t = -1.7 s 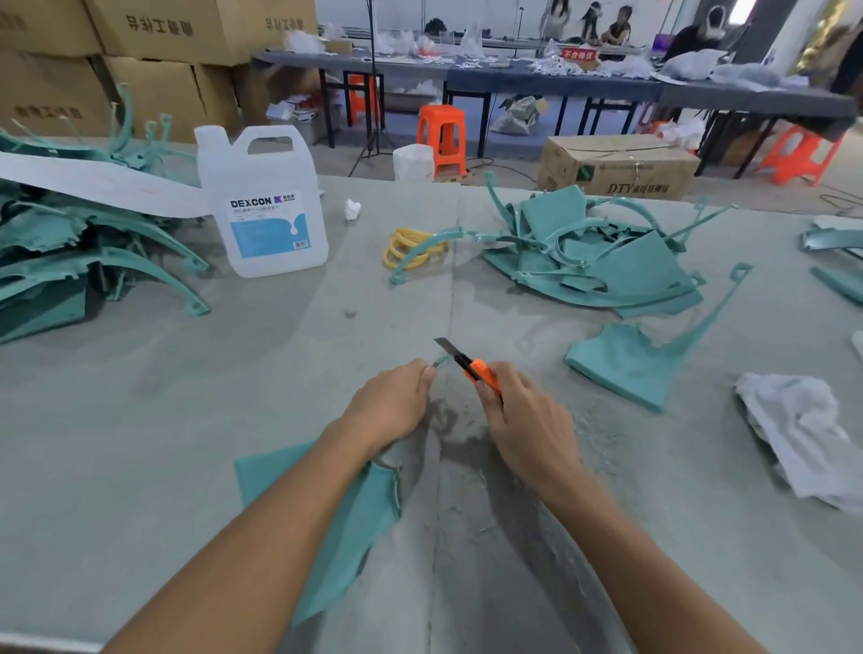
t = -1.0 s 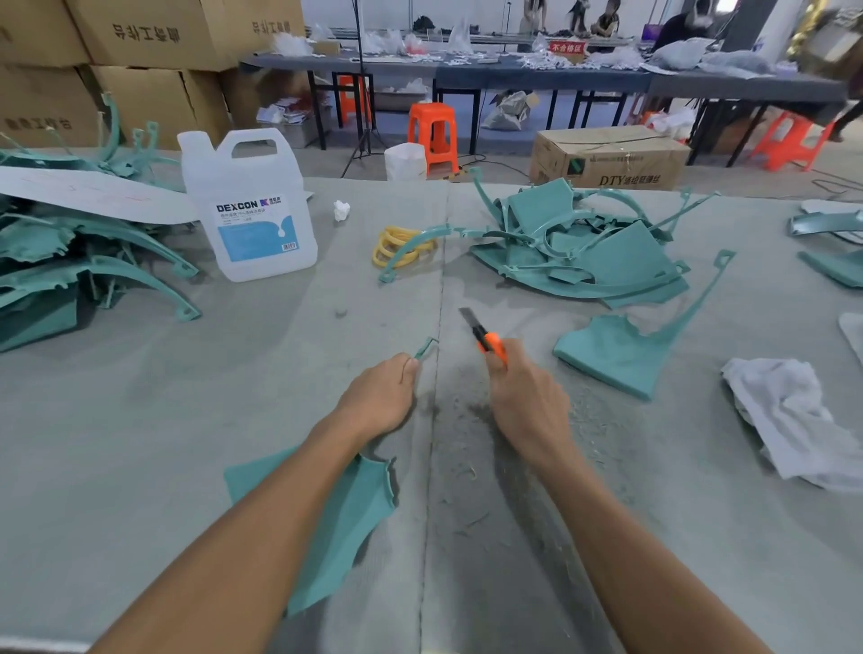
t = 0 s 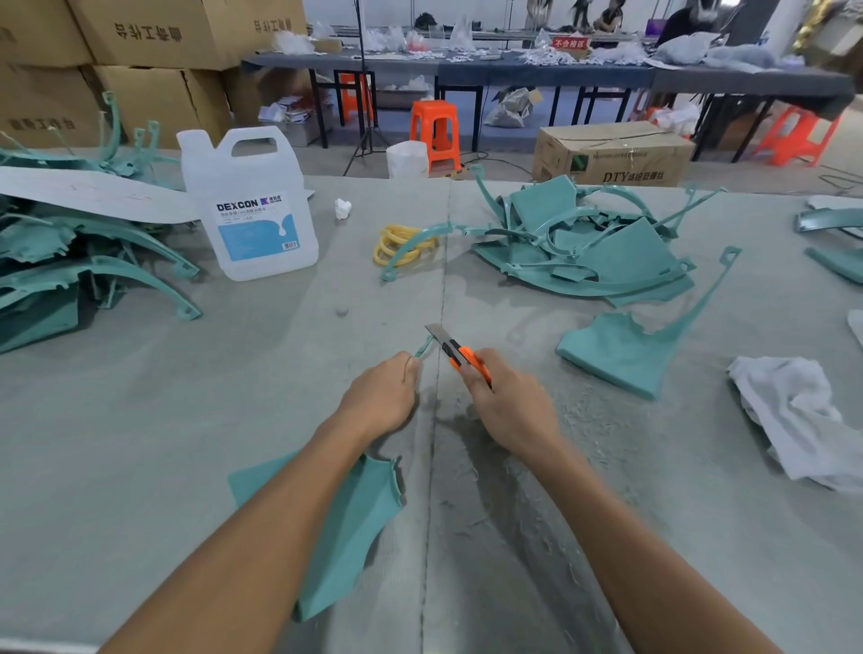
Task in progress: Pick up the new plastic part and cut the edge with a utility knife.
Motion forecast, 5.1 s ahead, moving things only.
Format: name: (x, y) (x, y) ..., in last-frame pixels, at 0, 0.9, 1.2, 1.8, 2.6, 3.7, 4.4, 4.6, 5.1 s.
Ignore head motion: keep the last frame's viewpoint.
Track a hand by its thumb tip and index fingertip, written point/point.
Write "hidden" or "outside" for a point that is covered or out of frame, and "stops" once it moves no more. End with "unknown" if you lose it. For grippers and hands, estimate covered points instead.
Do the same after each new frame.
teal plastic part with long curved arm: (348, 502) (357, 505) (357, 505) (354, 510) (392, 447) stops
orange and black utility knife: (476, 365) (457, 382) (464, 365) (484, 346) (532, 383) (467, 438) (467, 448) (471, 445) (480, 438)
left hand: (413, 357)/(405, 382) (408, 363)/(406, 382) (411, 358)/(406, 382) (418, 360)/(410, 387) (408, 501)/(372, 429) (412, 490)/(374, 431) (412, 491)/(372, 432) (420, 500)/(374, 434) (424, 493)/(376, 443)
right hand: (464, 365)/(473, 374) (450, 388)/(466, 382) (456, 372)/(469, 377) (460, 344)/(477, 370) (509, 391)/(520, 398) (449, 435)/(466, 443) (453, 448)/(469, 456) (456, 446)/(470, 456) (465, 439)/(478, 442)

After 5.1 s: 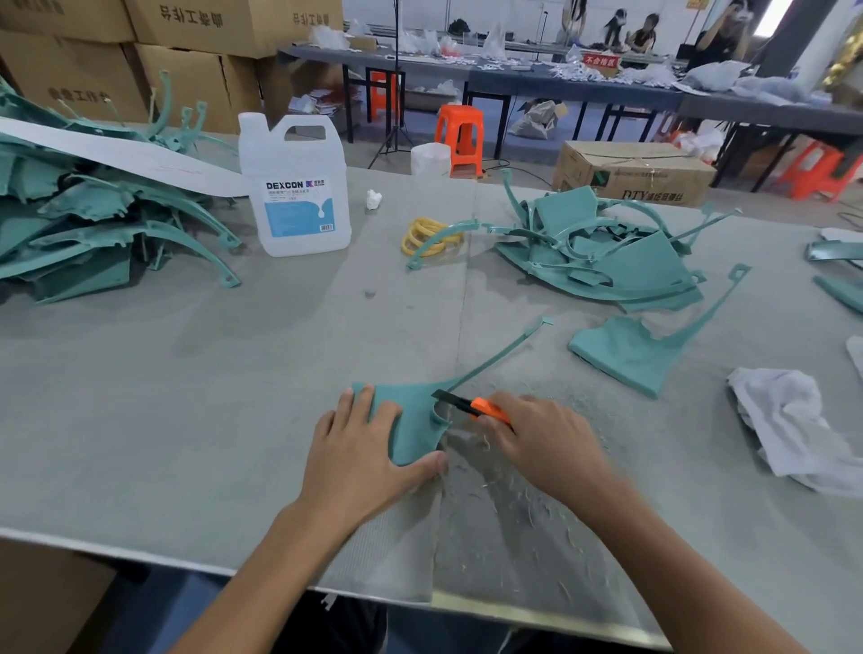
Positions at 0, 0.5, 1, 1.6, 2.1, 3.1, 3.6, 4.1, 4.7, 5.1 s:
teal plastic part with long curved arm: (415, 414) (412, 414) (410, 408) (407, 408) (407, 407) (495, 404) (522, 412) stops
orange and black utility knife: (495, 413) (500, 427) (496, 433) (489, 412) (498, 406) (597, 437) (624, 439) (618, 445) (621, 432) (619, 444)
left hand: (443, 453)/(398, 410) (437, 460)/(391, 401) (423, 451)/(391, 393) (422, 455)/(390, 396) (426, 451)/(387, 393) (509, 463)/(476, 391) (533, 468)/(498, 395) stops
right hand: (482, 412)/(492, 417) (477, 416)/(478, 436) (477, 433)/(487, 441) (472, 415)/(473, 418) (484, 408)/(489, 416) (586, 439)/(583, 434) (613, 440)/(607, 436) (608, 449)/(597, 438) (610, 436)/(602, 426) (607, 450)/(597, 440)

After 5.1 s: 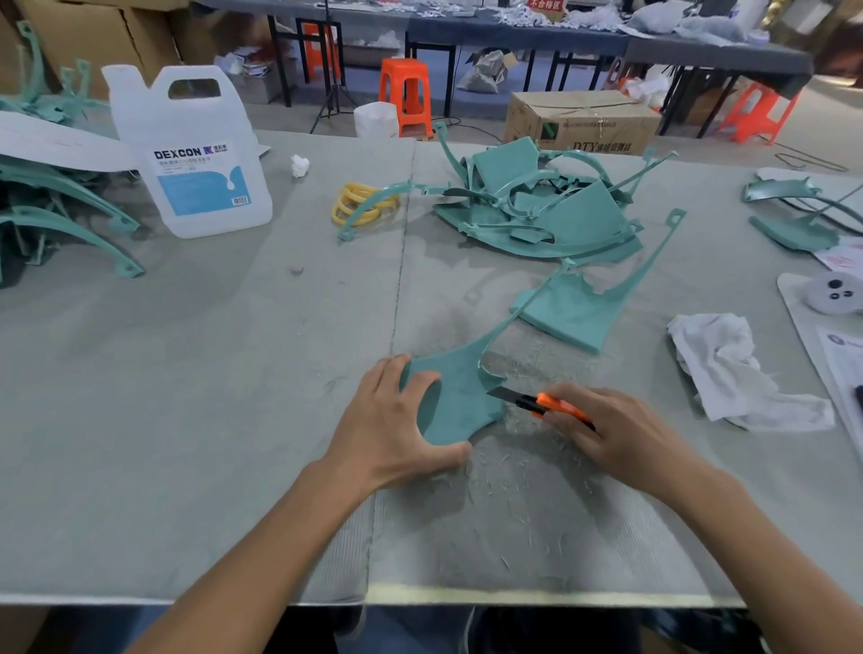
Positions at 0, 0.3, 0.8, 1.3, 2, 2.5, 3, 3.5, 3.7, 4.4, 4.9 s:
teal plastic part with long curved arm: (458, 387) (458, 386) (458, 389) (459, 388) (461, 371) (459, 361) (455, 359) (451, 356) (449, 355) (457, 351) (458, 351)
orange and black utility knife: (560, 407) (556, 408) (567, 411) (579, 391) (561, 408) (536, 415) (528, 409) (515, 410) (514, 414) (570, 378) (529, 379)
left hand: (470, 446)/(434, 373) (470, 446)/(432, 372) (466, 464)/(434, 367) (464, 463)/(435, 368) (470, 420)/(434, 358) (463, 394)/(436, 353) (462, 380)/(436, 350) (457, 374)/(436, 349) (455, 368)/(441, 349) (456, 365)/(453, 359) (456, 368)/(444, 347)
right hand: (547, 415)/(539, 404) (545, 412)/(537, 400) (557, 415)/(548, 407) (567, 395)/(562, 385) (545, 412)/(539, 405) (523, 414)/(515, 402) (510, 409)/(509, 406) (500, 410)/(493, 403) (497, 405)/(490, 402) (556, 372)/(556, 369) (512, 377)/(512, 375)

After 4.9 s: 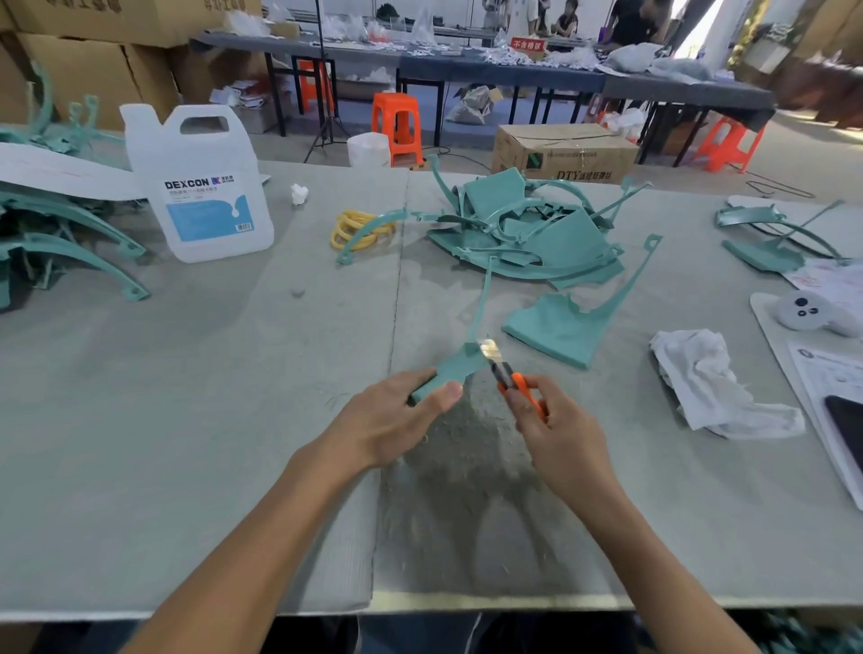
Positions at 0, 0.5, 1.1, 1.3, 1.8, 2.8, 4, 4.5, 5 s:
teal plastic part with long curved arm: (454, 367) (445, 353) (444, 360) (443, 369) (444, 370) (413, 353) (366, 330) (368, 350) (355, 325)
orange and black utility knife: (522, 392) (522, 386) (462, 414) (510, 378) (501, 376) (506, 404) (442, 429) (475, 354) (376, 432)
left hand: (454, 383)/(441, 364) (435, 365)/(422, 389) (434, 377)/(407, 419) (433, 378)/(408, 423) (435, 378)/(409, 422) (398, 355)/(412, 354) (370, 379)/(373, 385) (368, 406)/(371, 404) (349, 386)/(359, 383)
right hand: (506, 391)/(506, 389) (505, 369)/(498, 365) (458, 407)/(457, 394) (502, 370)/(506, 365) (496, 367)/(500, 362) (494, 359)/(502, 381) (447, 420)/(447, 404) (470, 345)/(477, 347) (420, 408)/(410, 387)

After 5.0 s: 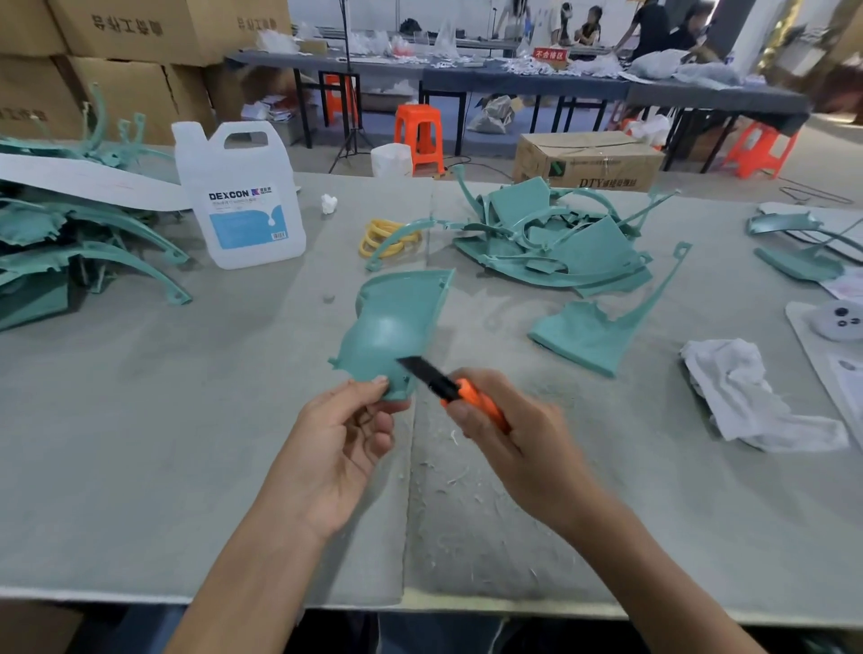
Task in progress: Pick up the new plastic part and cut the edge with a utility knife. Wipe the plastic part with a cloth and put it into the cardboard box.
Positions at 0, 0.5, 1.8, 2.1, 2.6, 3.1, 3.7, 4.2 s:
teal plastic part with long curved arm: (392, 328) (387, 340) (371, 344) (380, 351) (403, 359) (449, 358) (416, 374) (448, 382)
orange and black utility knife: hidden (512, 306) (536, 406) (576, 424) stops
white cloth: (747, 398) (747, 398) (747, 398) (739, 380) (710, 374) (609, 348) (461, 363) (408, 367)
left hand: (387, 386)/(395, 384) (369, 401)/(376, 397) (365, 418)/(340, 449) (367, 426)/(342, 462) (390, 436)/(379, 454) (434, 425)/(438, 395) (438, 463)/(447, 405) (432, 474)/(451, 400)
right hand: (455, 408)/(445, 388) (491, 299)/(496, 302) (523, 397)/(531, 393) (684, 374)/(712, 366) (691, 378)/(714, 401) (614, 351)/(584, 334) (464, 357)/(455, 331) (409, 367)/(406, 348)

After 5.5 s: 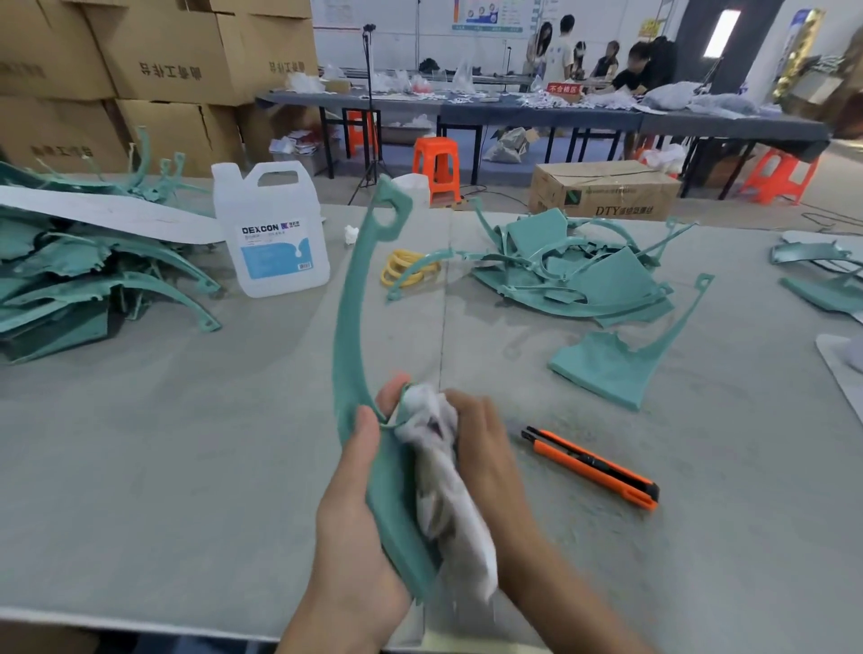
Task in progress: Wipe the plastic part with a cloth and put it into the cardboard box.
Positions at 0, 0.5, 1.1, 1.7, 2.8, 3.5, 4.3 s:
teal plastic part with long curved arm: (382, 452) (404, 442) (393, 440) (402, 447) (417, 545) (406, 477) (421, 472)
white cloth: (442, 479) (466, 389) (504, 410) (415, 457) (533, 308) (490, 428) (411, 395)
left hand: (389, 414)/(421, 390) (384, 389)/(417, 355) (348, 370)/(407, 367) (393, 395)/(453, 400) (411, 482)/(456, 463) (350, 408)/(379, 396) (402, 405)/(451, 398)
right hand: (415, 429)/(423, 413) (452, 392)/(468, 366) (504, 394)/(504, 380) (406, 443)/(407, 389) (540, 305)/(541, 291) (489, 422)/(496, 395) (410, 407)/(398, 376)

